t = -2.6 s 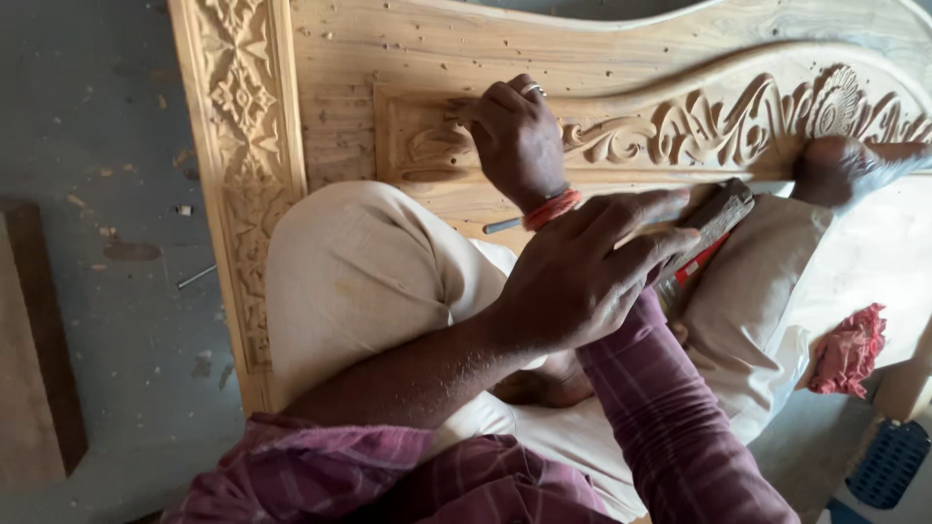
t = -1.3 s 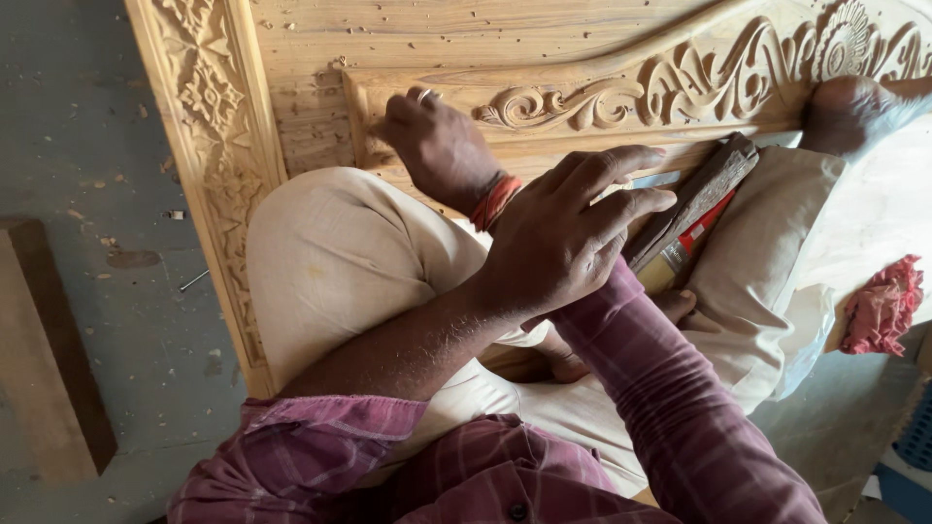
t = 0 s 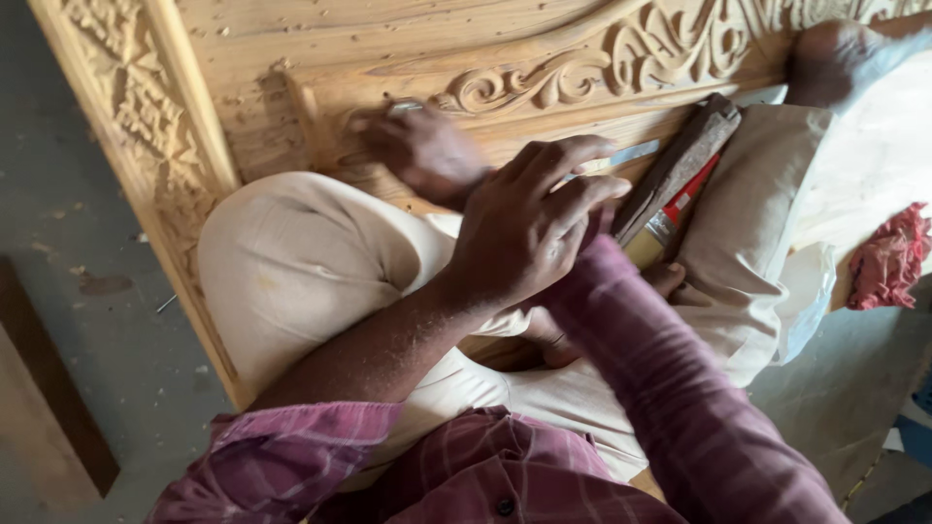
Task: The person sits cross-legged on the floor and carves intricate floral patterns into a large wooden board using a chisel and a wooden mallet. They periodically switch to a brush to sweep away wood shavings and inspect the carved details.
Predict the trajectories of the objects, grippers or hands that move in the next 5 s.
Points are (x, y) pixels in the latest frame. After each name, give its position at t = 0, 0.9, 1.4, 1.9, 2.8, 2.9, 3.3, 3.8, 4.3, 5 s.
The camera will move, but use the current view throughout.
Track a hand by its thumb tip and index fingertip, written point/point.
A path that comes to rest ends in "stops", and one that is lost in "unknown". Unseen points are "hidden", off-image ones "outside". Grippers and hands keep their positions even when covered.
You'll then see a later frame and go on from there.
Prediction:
left hand: (594, 201)/(618, 180) (614, 251)/(635, 237) (605, 248)/(619, 238) (592, 252)/(607, 250) (582, 252)/(607, 246) (588, 251)/(609, 249) (578, 236)/(604, 234) (581, 253)/(609, 241) (593, 255)/(618, 251) (588, 242)/(610, 240)
right hand: (375, 141)/(352, 129) (410, 148)/(394, 131) (563, 94)/(558, 95) (499, 89)/(499, 81) (514, 99)/(500, 94) (507, 100)/(494, 92) (519, 104)/(508, 102) (497, 95)/(499, 77) (474, 97)/(467, 94) (476, 91)/(471, 94)

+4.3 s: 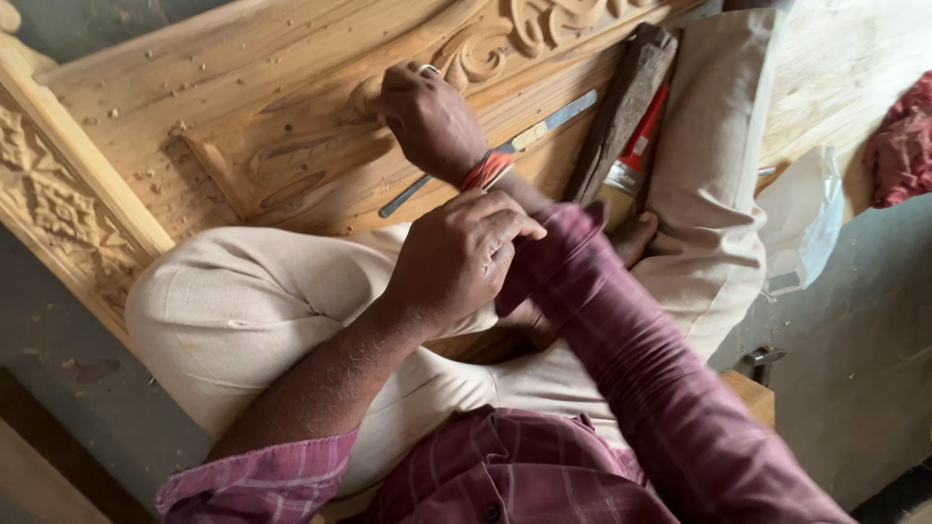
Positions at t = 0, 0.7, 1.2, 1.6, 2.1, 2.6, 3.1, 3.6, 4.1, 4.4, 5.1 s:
small rolled piece of brown sandpaper: hidden hidden hidden hidden (409, 68) (438, 141) hidden hidden hidden hidden (520, 134)
left hand: (511, 243)/(531, 234) (499, 233)/(518, 226) (493, 235)/(515, 229) (498, 231)/(520, 224) (488, 232)/(502, 237) (477, 259)/(484, 263) (471, 273)/(471, 272) (478, 271)/(478, 264) (475, 273)/(477, 262) (467, 267)/(475, 263) (450, 258)/(457, 260)
right hand: (380, 112)/(373, 111) (383, 104)/(381, 108) (397, 96)/(378, 98) (382, 101)/(376, 105) (416, 75)/(406, 74) (448, 153)/(445, 142) (386, 95)/(377, 96) (387, 76)/(388, 76) (381, 48)/(387, 44) (441, 79)/(439, 99) (539, 141)/(527, 135)

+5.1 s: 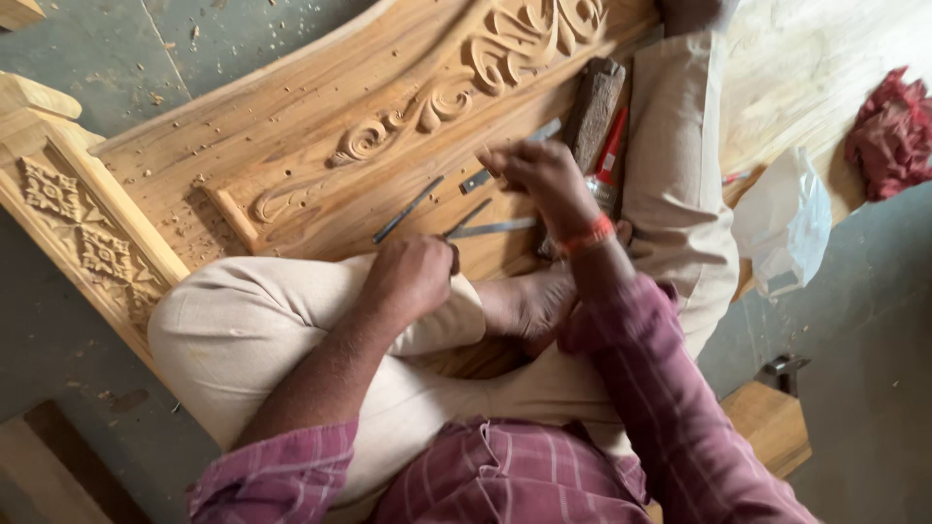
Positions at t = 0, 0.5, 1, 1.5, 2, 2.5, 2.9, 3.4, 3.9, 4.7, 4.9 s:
thin steel carving chisel: (465, 220) (465, 220) (465, 220) (463, 198) (329, 134) (343, 81) (363, 81) (372, 86) (381, 88) (295, 117) (295, 112)
long dark wooden mallet: (587, 138) (587, 138) (587, 138) (587, 138) (571, 155) (571, 152) (516, 101) (473, 75) (508, 81) (464, 80) (377, 70)
small rolled piece of brown sandpaper: (486, 157) (513, 225) (515, 233) (494, 248) (465, 252) stops
left hand: (434, 272)/(441, 274) (446, 240)/(440, 222) (439, 222)/(434, 227) (464, 216)/(464, 209) (363, 139)/(352, 130) (359, 92)/(353, 72) (376, 89)/(367, 75) (381, 93)/(368, 79) (376, 88)/(367, 86) (317, 113)/(314, 111) (316, 103)/(305, 103)
right hand: (494, 159)/(488, 157) (535, 236)/(533, 231) (540, 246)/(541, 239) (512, 251)/(508, 245) (562, 187)/(579, 166) (562, 179)/(566, 161) (517, 141)/(549, 73) (474, 92)/(487, 62) (496, 100)/(510, 77) (468, 117)/(476, 49) (417, 109)/(406, 38)

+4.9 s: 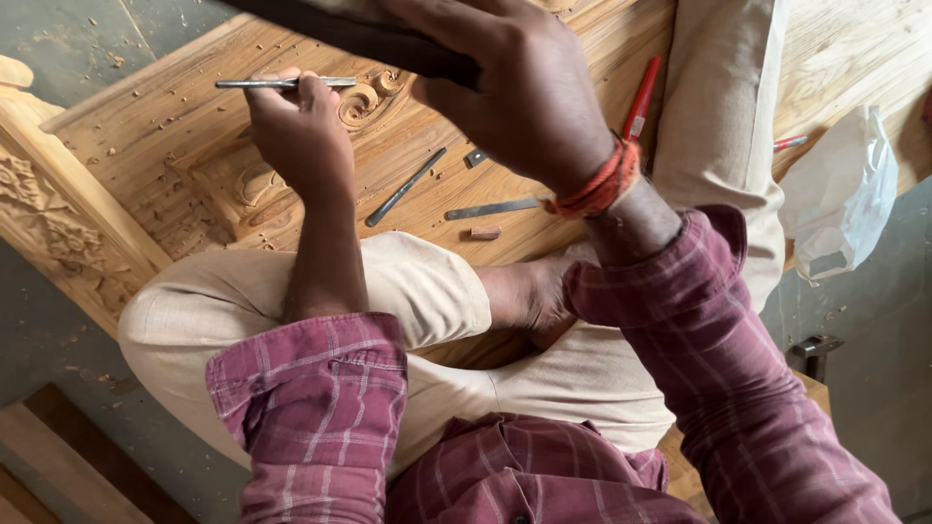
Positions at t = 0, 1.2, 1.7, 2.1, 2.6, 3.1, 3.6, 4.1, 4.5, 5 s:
thin steel carving chisel: (287, 83) (317, 62) (329, 54) (339, 57) (315, 80) (380, 183) (414, 224) (370, 118) (384, 135) (446, 23)
long dark wooden mallet: (364, 32) hidden hidden hidden (622, 128) (730, 157) (714, 174) (672, 172) (629, 190) (594, 174)
left hand: (306, 72)/(294, 72) (320, 55)/(307, 52) (329, 46)/(316, 38) (340, 44)/(329, 34) (344, 91)/(332, 69) (409, 198)/(401, 173) (430, 239)/(427, 214) (394, 158)/(381, 133) (400, 153)/(386, 133) (444, 40)/(438, 15)

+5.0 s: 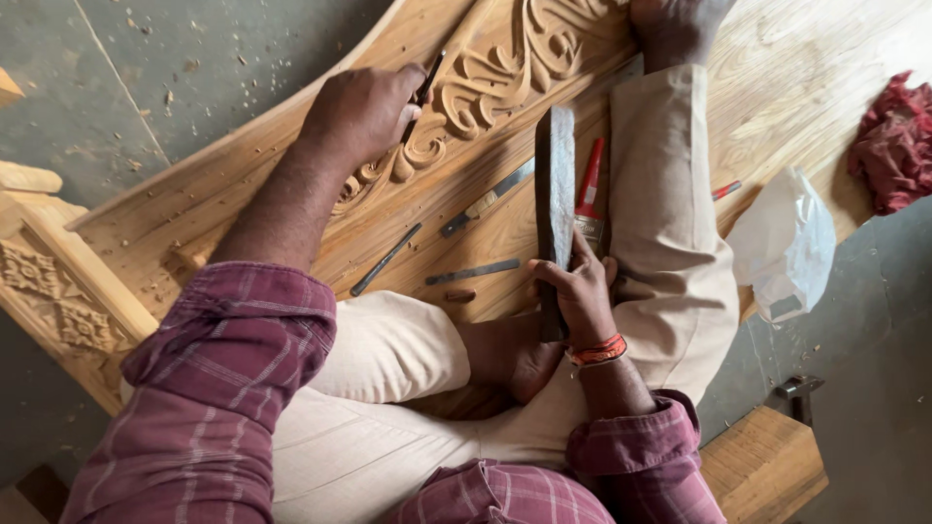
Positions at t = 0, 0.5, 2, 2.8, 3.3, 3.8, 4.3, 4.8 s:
thin steel carving chisel: (422, 96) (427, 96) (437, 96) stops
long dark wooden mallet: (555, 218) (555, 214) (542, 107) (523, 106) (542, 107) (544, 101) (532, 102) (545, 101)
left hand: (421, 110)/(414, 90) (426, 110)/(421, 91) (421, 98)/(427, 86) (411, 114)/(422, 95) (413, 115)/(412, 95) (411, 116)/(410, 92) (407, 119)/(405, 101) (402, 117)/(404, 113)
right hand: (534, 266)/(555, 215) (534, 266)/(556, 209) (523, 156)/(561, 77) (523, 149)/(553, 73) (529, 147)/(554, 72) (532, 133)/(561, 61) (531, 146)/(551, 72) (534, 135)/(560, 64)

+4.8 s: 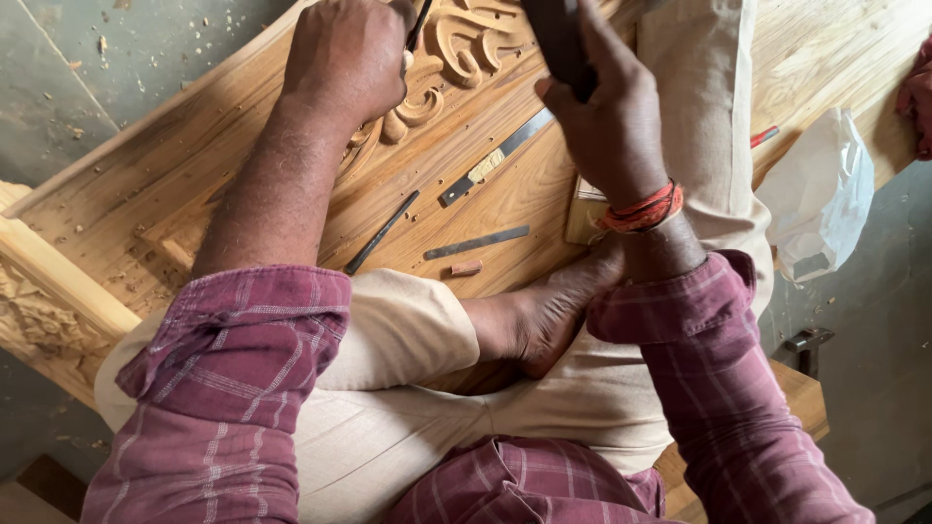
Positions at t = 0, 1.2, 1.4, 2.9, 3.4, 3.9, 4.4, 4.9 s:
thin steel carving chisel: (417, 29) (401, 32) (398, 38) (390, 50) (392, 55) (397, 58) (381, 67) (351, 70)
long dark wooden mallet: (558, 44) (516, 44) (513, 50) (520, 53) (489, 61) (504, 71) (563, 109) (600, 128)
left hand: (376, 63)/(377, 58) (367, 75)/(368, 56) (366, 63)/(372, 45) (380, 65)/(369, 53) (365, 61)/(368, 54) (362, 78)/(358, 85) (352, 107)/(355, 100) (353, 91)/(351, 75)
right hand: (542, 87)/outside (527, 106)/(544, 5) (536, 97)/(555, 3) (517, 106)/(523, 8) (518, 117)/(521, 20) (524, 134)/(539, 33) (557, 163)/(583, 90) (592, 184)/(606, 133)

